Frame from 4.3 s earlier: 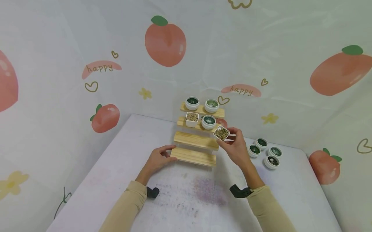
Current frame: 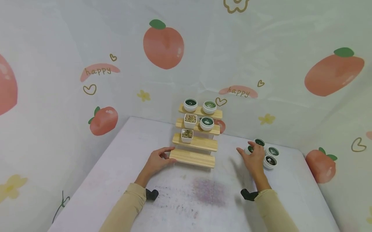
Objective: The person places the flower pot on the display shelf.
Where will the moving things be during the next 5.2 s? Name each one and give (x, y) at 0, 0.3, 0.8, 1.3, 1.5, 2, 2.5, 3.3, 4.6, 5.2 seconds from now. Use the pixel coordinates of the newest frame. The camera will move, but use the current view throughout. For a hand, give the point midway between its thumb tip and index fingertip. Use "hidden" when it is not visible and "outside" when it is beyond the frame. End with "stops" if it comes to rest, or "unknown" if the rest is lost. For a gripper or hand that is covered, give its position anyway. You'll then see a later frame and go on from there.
round white pot, dark green inside: (251, 150) (251, 150) (251, 150) (251, 149) (251, 150) (247, 149) (237, 146) (224, 142) (205, 140) (204, 139)
right hand: (243, 147) (247, 149) (250, 149) (252, 150) (252, 150) (247, 149) (237, 146) (223, 143) (203, 141) (203, 140)

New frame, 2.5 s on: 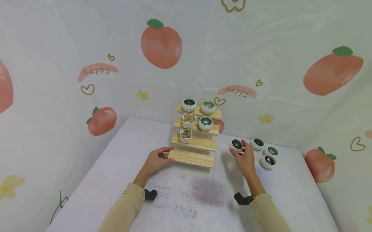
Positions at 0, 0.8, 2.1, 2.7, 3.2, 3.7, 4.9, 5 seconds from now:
round white pot, dark green inside: (236, 146) (223, 142) (203, 140) stops
right hand: (236, 146) (221, 143) (202, 141) (202, 140) (207, 142) (223, 144) (265, 155) (267, 156)

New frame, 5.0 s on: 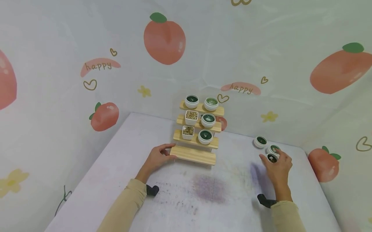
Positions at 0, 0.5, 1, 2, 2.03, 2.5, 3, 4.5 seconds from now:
round white pot, dark brown inside: (271, 159) (272, 159) (272, 160) (261, 151) (259, 150) (250, 146) (238, 145) (183, 150)
right hand: (270, 154) (273, 158) (273, 160) (260, 151) (259, 150) (249, 146) (237, 146) (182, 151)

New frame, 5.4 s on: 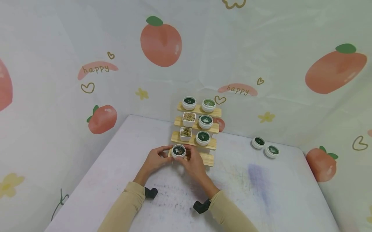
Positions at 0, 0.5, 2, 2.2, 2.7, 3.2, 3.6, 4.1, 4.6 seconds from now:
right hand: (177, 153) (182, 153) (249, 148) (258, 147) (267, 147) (271, 148) (272, 150) (275, 152) (273, 148)

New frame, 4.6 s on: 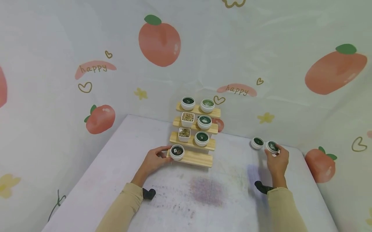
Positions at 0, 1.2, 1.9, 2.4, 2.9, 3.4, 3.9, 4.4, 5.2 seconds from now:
round white pot, pale green succulent: (272, 148) (238, 139) (215, 148) (203, 153) (194, 154) stops
right hand: (272, 149) (238, 140) (214, 149) (201, 156) (193, 156) (191, 157) (190, 156) (190, 156) (210, 155)

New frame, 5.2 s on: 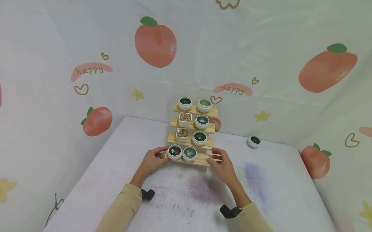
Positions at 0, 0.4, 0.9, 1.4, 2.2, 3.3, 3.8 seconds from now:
right hand: (208, 154) (221, 149) (242, 142) (250, 140) (252, 144) (254, 143) (248, 142)

